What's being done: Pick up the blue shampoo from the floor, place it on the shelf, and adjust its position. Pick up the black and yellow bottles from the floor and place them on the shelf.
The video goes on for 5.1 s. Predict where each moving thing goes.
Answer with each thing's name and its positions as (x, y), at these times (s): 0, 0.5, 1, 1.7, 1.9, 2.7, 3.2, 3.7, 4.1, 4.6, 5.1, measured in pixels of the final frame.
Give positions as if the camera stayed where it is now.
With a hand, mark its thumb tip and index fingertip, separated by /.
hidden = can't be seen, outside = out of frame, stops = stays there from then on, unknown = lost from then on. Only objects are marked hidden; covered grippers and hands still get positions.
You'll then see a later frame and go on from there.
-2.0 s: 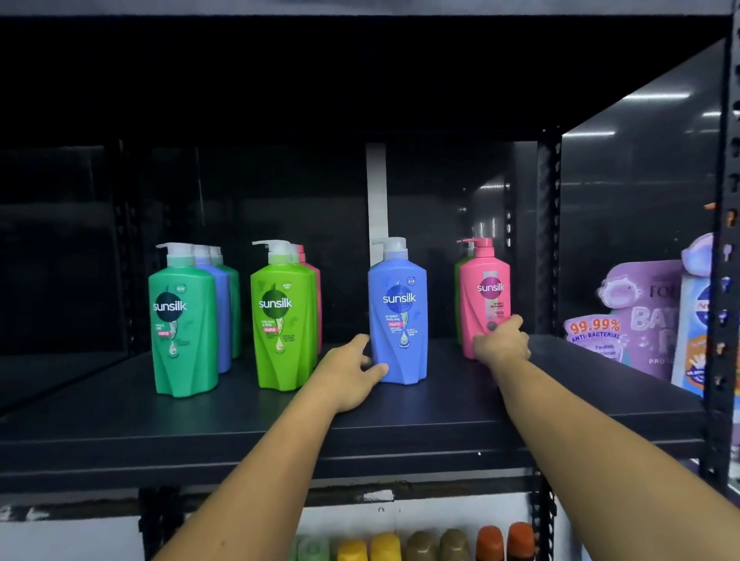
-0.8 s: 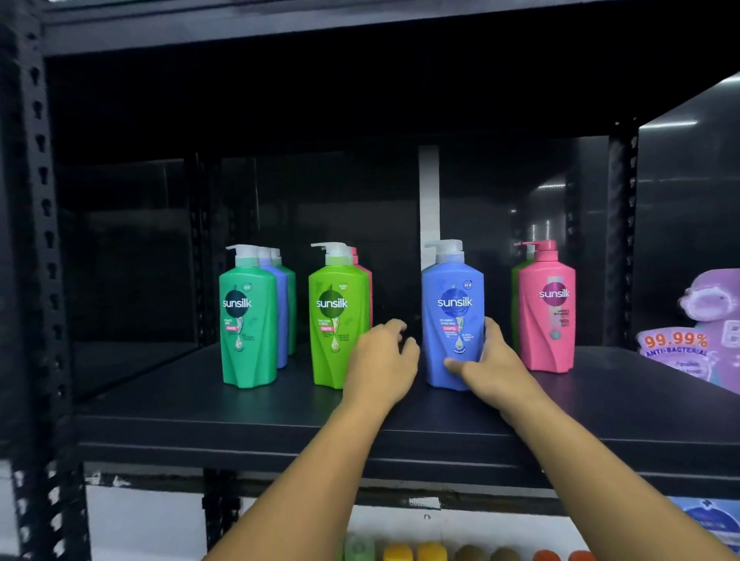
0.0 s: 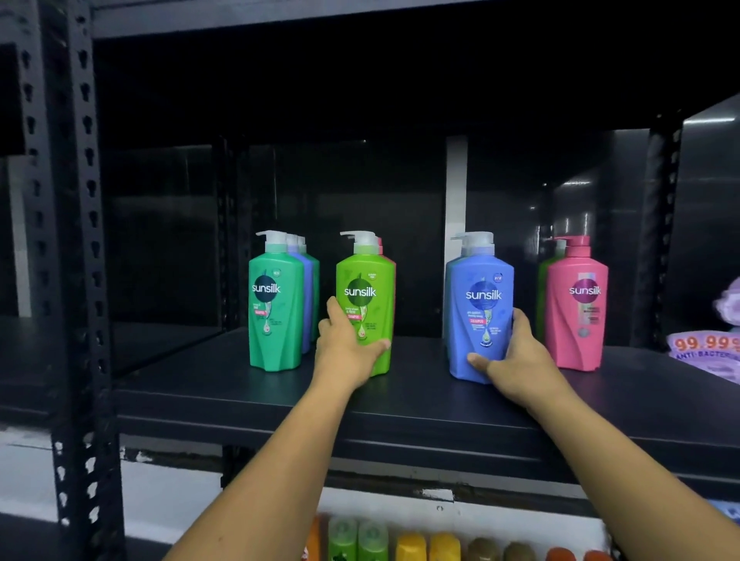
left hand: (388, 343)/(334, 297) (382, 337)/(326, 305) (369, 416)/(362, 398) outside outside outside outside outside outside outside outside
right hand: (472, 359)/(495, 318) (475, 352)/(510, 309) (408, 420)/(413, 408) outside outside outside outside outside outside outside outside

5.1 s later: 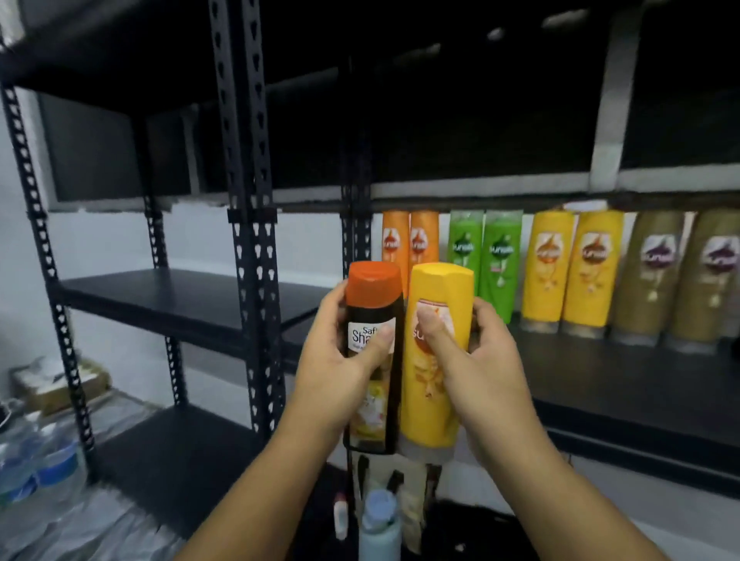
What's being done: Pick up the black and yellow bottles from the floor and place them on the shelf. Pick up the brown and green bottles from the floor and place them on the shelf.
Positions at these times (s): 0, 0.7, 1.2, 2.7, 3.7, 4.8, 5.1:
black Shayla bottle with orange cap: (373, 359) (396, 277) (392, 271) (389, 259) (388, 251) stops
yellow Sunsilk bottle: (435, 361) (440, 280) (428, 271) (414, 257) stops
left hand: (392, 328)/(368, 281) (409, 237)/(385, 211) (404, 291)/(384, 242) (387, 303)/(378, 290) (386, 452)/(391, 424) outside outside
right hand: (426, 304)/(438, 294) (432, 229)/(446, 225) (416, 315)/(432, 289) (411, 297)/(431, 305) (407, 460)/(404, 422) outside outside

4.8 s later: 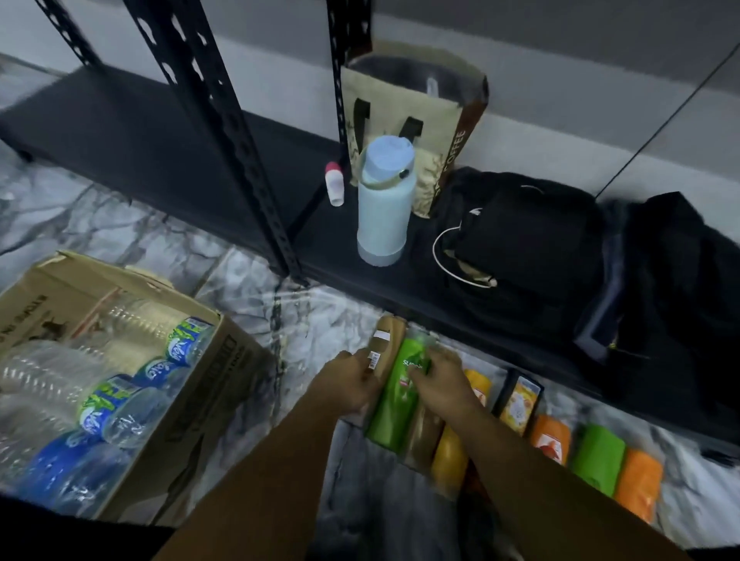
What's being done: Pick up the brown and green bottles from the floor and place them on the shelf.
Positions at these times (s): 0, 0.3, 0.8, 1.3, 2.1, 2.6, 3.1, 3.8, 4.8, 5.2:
brown Sunsilk bottle: (379, 361) (380, 355) (374, 368) (358, 392) (350, 363) (357, 380) hidden hidden hidden hidden
green Sunsilk bottle: (398, 393) (397, 388) (383, 409) (382, 412) (384, 377) (398, 396) hidden hidden hidden hidden
left hand: (382, 374)/(371, 363) (387, 368)/(376, 338) (377, 388)/(370, 369) (366, 390)/(366, 369) (362, 378)/(363, 345) (365, 375)/(358, 344) outside unknown
right hand: (405, 368)/(418, 360) (402, 359)/(425, 334) (395, 379)/(410, 354) (385, 399)/(391, 343) (396, 368)/(384, 336) (400, 377)/(409, 342) outside unknown

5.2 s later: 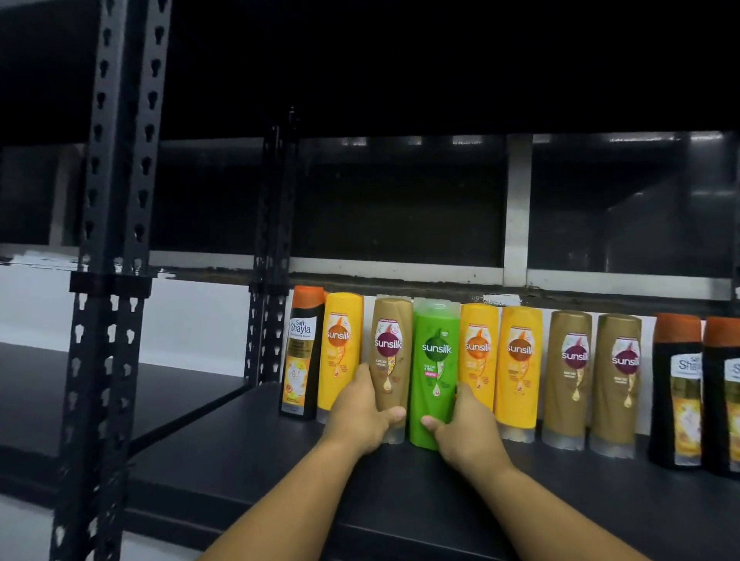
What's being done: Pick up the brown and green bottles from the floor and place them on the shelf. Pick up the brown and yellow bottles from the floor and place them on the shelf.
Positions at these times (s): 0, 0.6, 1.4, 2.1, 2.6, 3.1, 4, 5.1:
left hand: (403, 411)/(382, 377) (392, 411)/(371, 392) (386, 412)/(366, 404) (422, 447)/(404, 450) outside/(501, 534) outside outside outside
right hand: (421, 419)/(442, 394) (417, 423)/(437, 409) (417, 418)/(442, 423) (441, 480)/(447, 477) outside outside outside outside

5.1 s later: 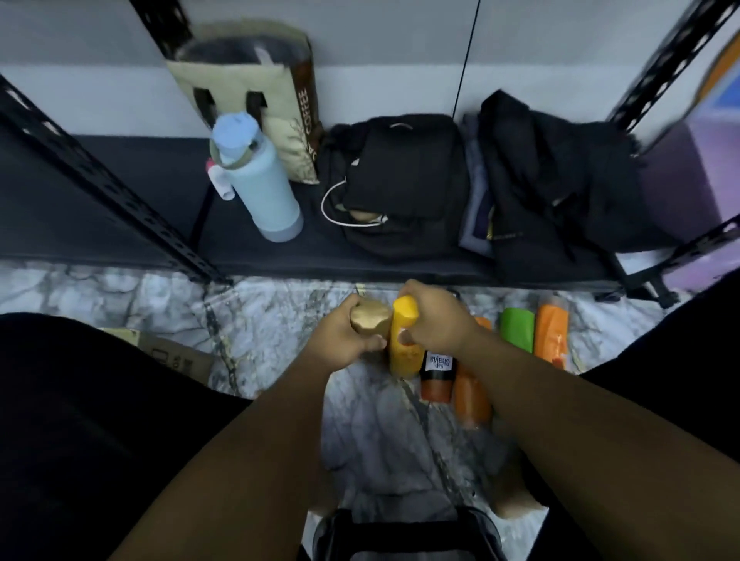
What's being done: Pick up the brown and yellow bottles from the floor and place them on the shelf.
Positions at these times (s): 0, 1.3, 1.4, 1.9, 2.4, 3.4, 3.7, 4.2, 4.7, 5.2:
brown Sunsilk bottle: (370, 324) hidden hidden hidden outside outside outside outside outside outside
yellow Sunsilk bottle: (405, 337) hidden hidden hidden outside outside outside outside outside outside

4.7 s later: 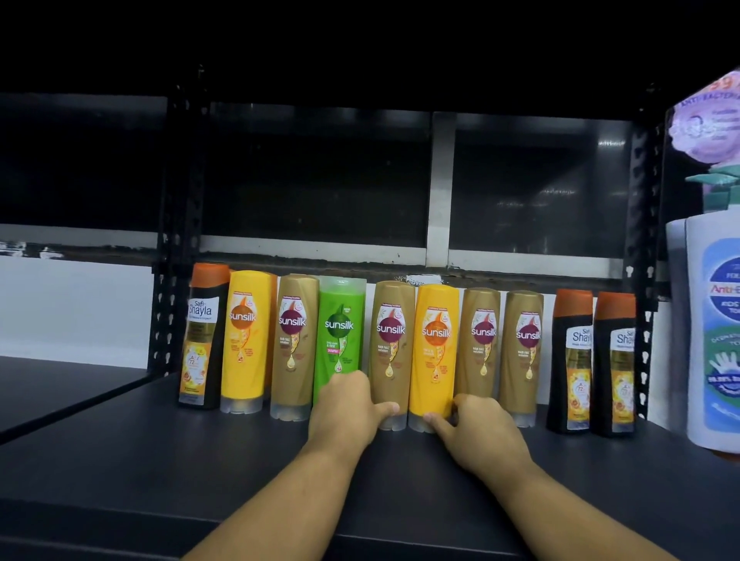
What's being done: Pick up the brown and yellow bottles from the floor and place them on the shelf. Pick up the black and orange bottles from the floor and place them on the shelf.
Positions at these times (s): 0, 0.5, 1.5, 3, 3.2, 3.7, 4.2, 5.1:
left hand: (396, 401)/(366, 402) (407, 440)/(391, 442) outside outside outside outside outside outside
right hand: (424, 410)/(449, 422) (437, 449)/(444, 455) outside outside outside outside outside outside

